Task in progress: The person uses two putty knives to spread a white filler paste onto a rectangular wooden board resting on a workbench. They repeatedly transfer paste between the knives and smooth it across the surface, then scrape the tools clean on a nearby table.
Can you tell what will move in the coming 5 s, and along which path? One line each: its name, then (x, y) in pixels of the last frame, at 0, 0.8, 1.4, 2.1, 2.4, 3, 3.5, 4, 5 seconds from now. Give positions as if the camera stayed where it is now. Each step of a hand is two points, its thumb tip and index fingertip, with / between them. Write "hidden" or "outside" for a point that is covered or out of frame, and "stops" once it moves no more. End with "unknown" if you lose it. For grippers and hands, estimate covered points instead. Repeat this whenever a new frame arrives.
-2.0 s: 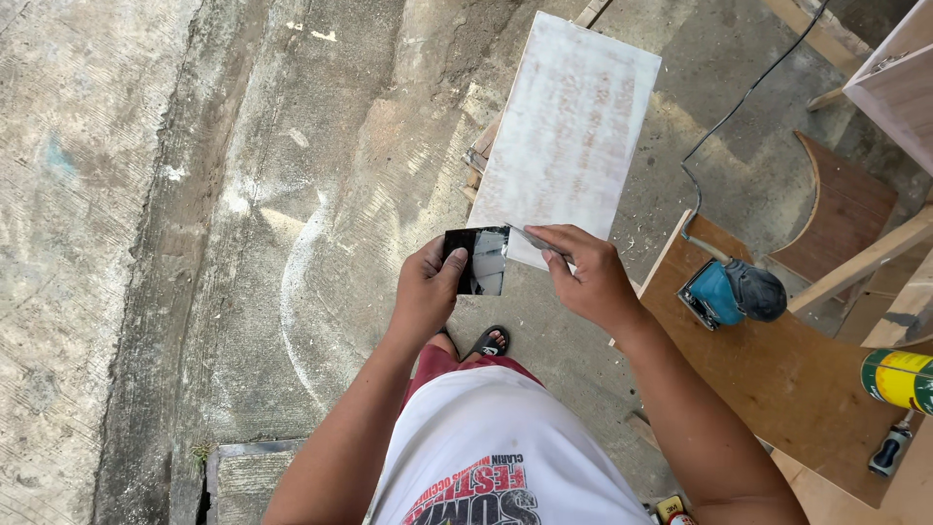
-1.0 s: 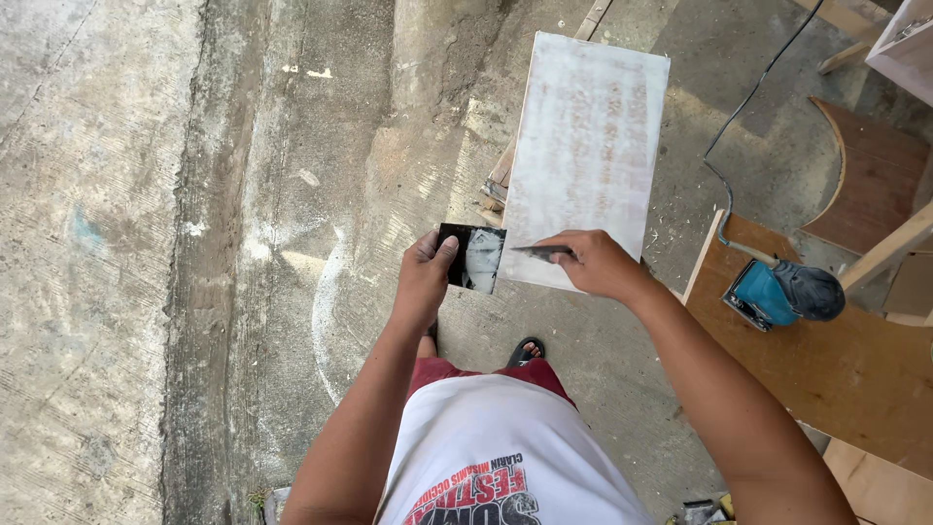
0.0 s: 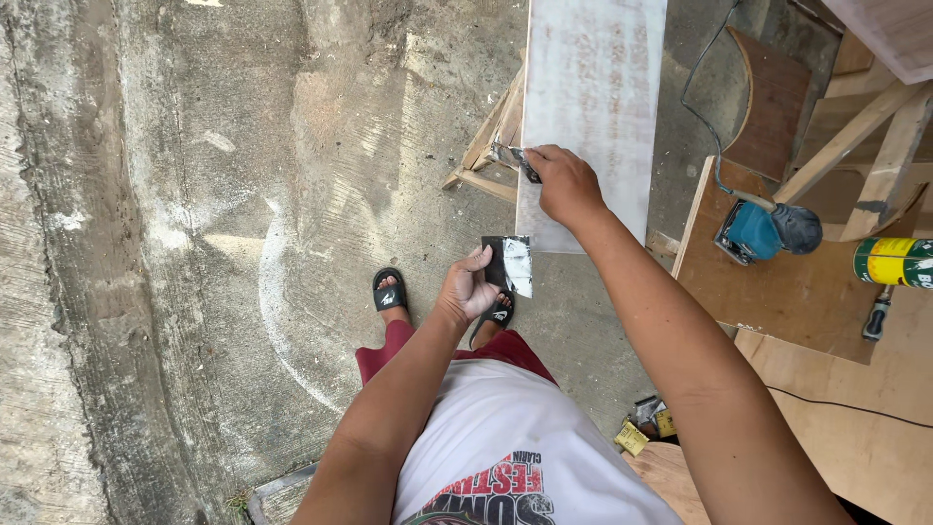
dark metal putty knife blade: (506, 267) (485, 268) (481, 265) (478, 263) (484, 264) (484, 258) (487, 253) (493, 271) (445, 254)
dark metal putty knife blade: (520, 162) (521, 231) (522, 262) (545, 131) (527, 126) (525, 241) (530, 286) (577, 300) (521, 300)
left hand: (493, 248)/(499, 240) (470, 243)/(495, 246) (474, 236)/(485, 255) (469, 234)/(498, 237) (473, 236)/(501, 239) (475, 232)/(500, 236) (477, 230)/(504, 235) (478, 242)/(486, 248) (426, 221)/(434, 222)
right hand: (548, 177)/(525, 155) (535, 250)/(516, 218) (533, 292)/(516, 250) (573, 146)/(542, 123) (555, 140)/(527, 120) (550, 251)/(527, 235) (555, 297)/(531, 281) (569, 302)/(571, 278) (512, 296)/(517, 281)

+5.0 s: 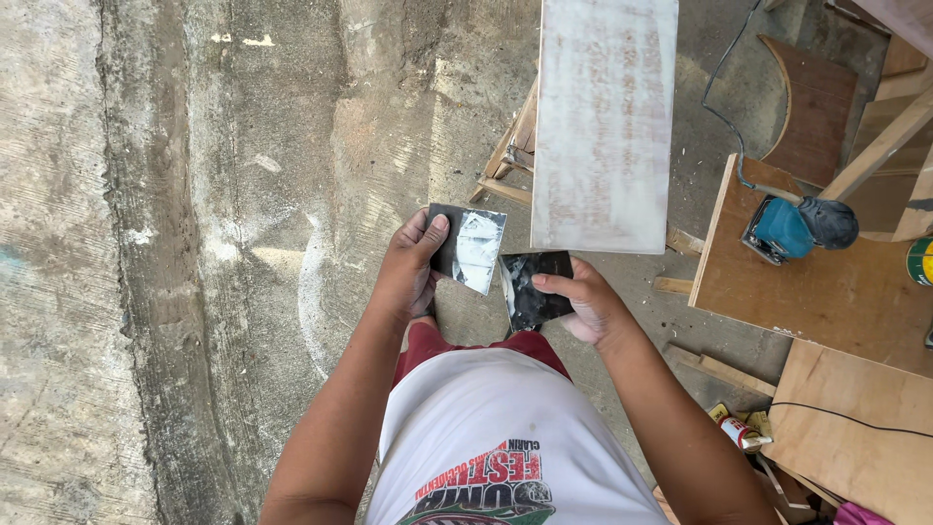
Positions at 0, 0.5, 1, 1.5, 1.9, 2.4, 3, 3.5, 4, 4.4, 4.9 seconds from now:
dark metal putty knife blade: (465, 245) (390, 249) (362, 257) (478, 278) (652, 349) (799, 463) (814, 438) (897, 471) (830, 444) (820, 447) (802, 431)
dark metal putty knife blade: (536, 287) (493, 255) (423, 250) (534, 325) (703, 428) (810, 483) outside outside outside (856, 521) (830, 510)
left hand: (447, 214)/(454, 216) (375, 225)/(382, 231) (343, 248)/(345, 245) (462, 261)/(463, 255) (652, 332)/(650, 326) (809, 448)/(807, 439) (809, 415)/(819, 422) (881, 453)/(895, 441) (801, 431)/(815, 427) (806, 431)/(819, 434) (785, 419)/(795, 420)
right hand: (528, 284)/(532, 270) (480, 253)/(489, 234) (419, 259)/(400, 241) (532, 319)/(517, 294) (692, 426)/(707, 413) (784, 477)/(790, 453) outside outside outside/(885, 519) outside/(872, 508) (818, 518)/(843, 493)

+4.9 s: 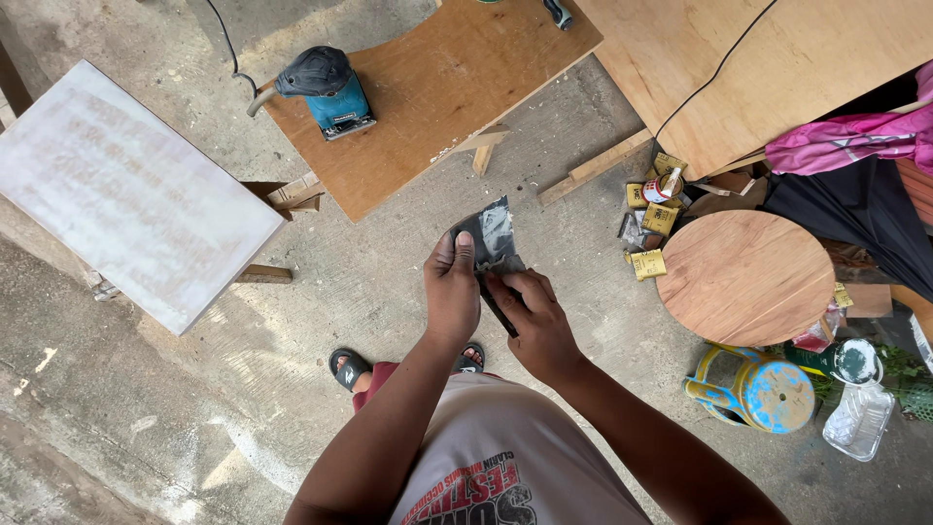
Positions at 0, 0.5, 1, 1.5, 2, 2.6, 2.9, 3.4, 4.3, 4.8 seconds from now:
dark metal putty knife blade: (483, 236) (483, 232) (462, 240) (430, 226) (413, 218) (485, 212) (496, 213) (507, 237) (515, 226) (498, 225)
dark metal putty knife blade: (501, 293) (502, 275) (488, 256) (443, 241) (438, 219) (510, 206) (525, 218) (518, 218) (564, 135) (558, 209)
left hand: (459, 245)/(471, 234) (462, 244)/(474, 231) (446, 248)/(453, 230) (416, 220)/(427, 207) (403, 209)/(409, 194) (479, 210)/(483, 193) (490, 215)/(491, 197) (503, 233)/(508, 220) (499, 228)/(503, 220) (486, 225)/(490, 217)
right hand: (513, 303)/(483, 276) (516, 286)/(482, 256) (504, 269)/(471, 235) (460, 253)/(423, 221) (452, 232)/(419, 198) (524, 218)/(494, 186) (539, 229)/(509, 201) (534, 232)/(503, 207) (555, 125)/(566, 121) (546, 201)/(551, 183)

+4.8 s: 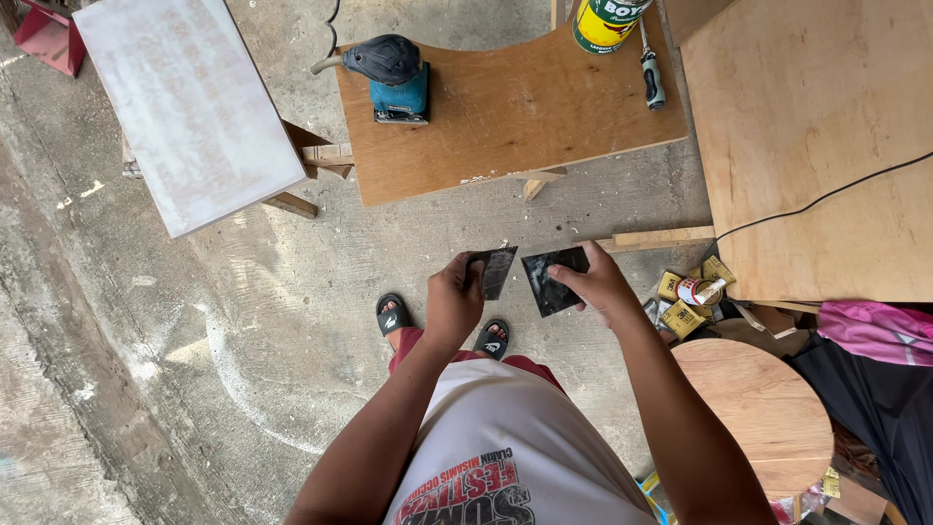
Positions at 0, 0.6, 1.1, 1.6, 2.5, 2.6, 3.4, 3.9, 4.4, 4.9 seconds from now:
dark metal putty knife blade: (490, 271) (478, 255) (484, 263) (465, 265) (451, 260) (436, 251) (430, 251) (456, 246) (482, 219) (482, 218)
dark metal putty knife blade: (557, 280) (546, 263) (565, 220) (541, 261) (513, 239) (529, 242) (515, 203) (544, 234) (497, 282) (500, 275)
left hand: (478, 265)/(486, 260) (472, 264)/(480, 255) (475, 279)/(493, 266) (467, 272)/(473, 265) (448, 267)/(457, 257) (417, 257)/(422, 246) (409, 241)/(406, 245) (439, 233)/(442, 218) (454, 226)/(464, 207) (455, 230)/(465, 214)
right hand: (547, 268)/(565, 252) (554, 262)/(557, 246) (563, 206)/(574, 212) (545, 255)/(555, 254) (513, 231)/(518, 239) (533, 231)/(535, 237) (526, 204)/(530, 205) (543, 242)/(552, 235) (514, 298)/(483, 264) (512, 289)/(483, 254)

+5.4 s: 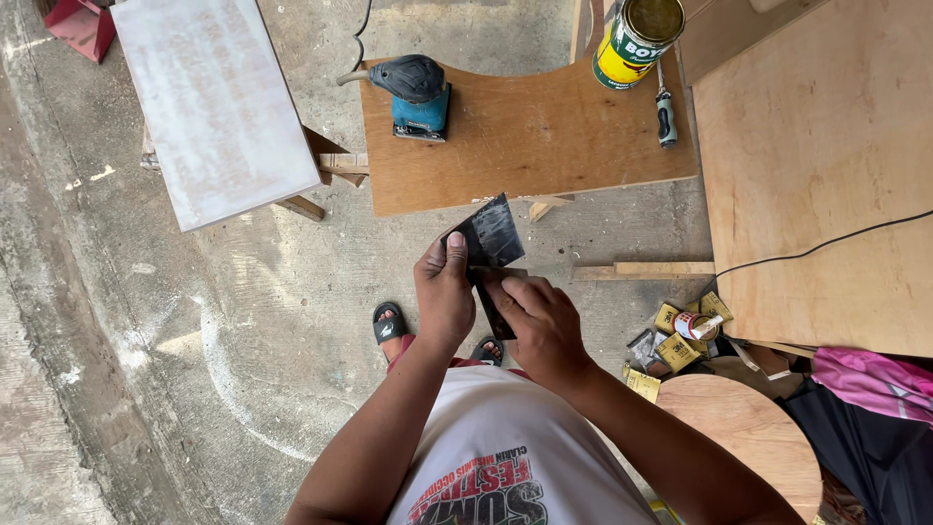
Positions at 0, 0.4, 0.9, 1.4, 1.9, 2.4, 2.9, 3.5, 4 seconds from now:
dark metal putty knife blade: (484, 236) (491, 243) (481, 253) (483, 259) (496, 272) (485, 277) (483, 276) (484, 280) (482, 292)
dark metal putty knife blade: (500, 298) (507, 285) (515, 266) (501, 283) (513, 287) stops
left hand: (451, 244)/(462, 230) (465, 246)/(478, 232) (465, 246)/(479, 232) (477, 258)/(480, 245) (488, 268)/(494, 243) (479, 271)/(483, 244) (478, 270)/(481, 244) (481, 273)/(483, 248) (483, 280)/(485, 256)
right hand: (514, 313)/(479, 278) (524, 300)/(491, 265) (530, 274)/(502, 241) (517, 295)/(489, 262) (528, 297)/(504, 263) (526, 298)/(500, 260) stops

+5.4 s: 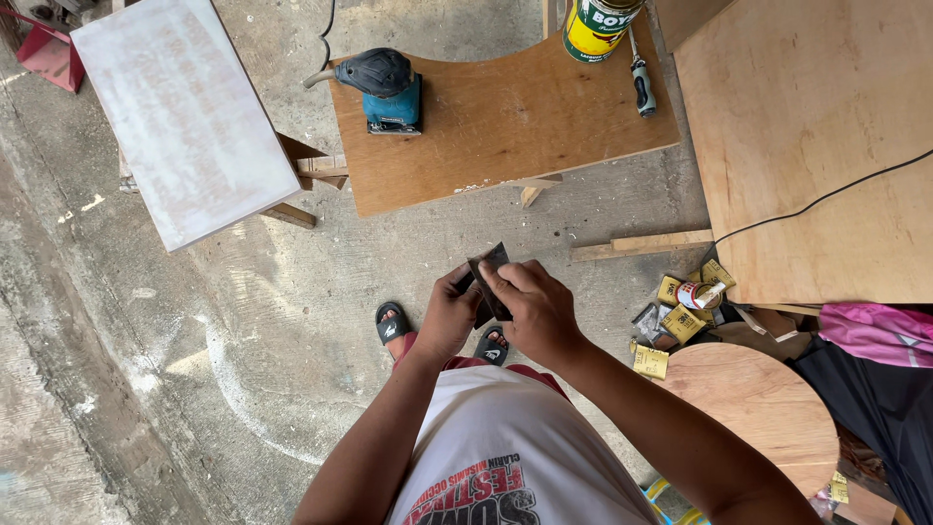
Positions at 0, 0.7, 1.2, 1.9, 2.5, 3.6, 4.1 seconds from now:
dark metal putty knife blade: (471, 293) (498, 296) (505, 303) (509, 300) (508, 282) (511, 275) (510, 295)
dark metal putty knife blade: (491, 279) (549, 252) (552, 272) (556, 280) (579, 258) (634, 255) (581, 243)
left hand: (493, 279)/(499, 263) (495, 291)/(500, 284) (503, 300)/(508, 295) (508, 294)/(512, 290) (502, 278)/(505, 273) (501, 278)/(505, 270) (508, 286)/(510, 258)
right hand: (507, 297)/(479, 264) (545, 239)/(558, 251) (551, 259)/(562, 258) (557, 267)/(567, 266) (579, 241)/(590, 249) (605, 269)/(597, 268) (592, 251)/(590, 257)

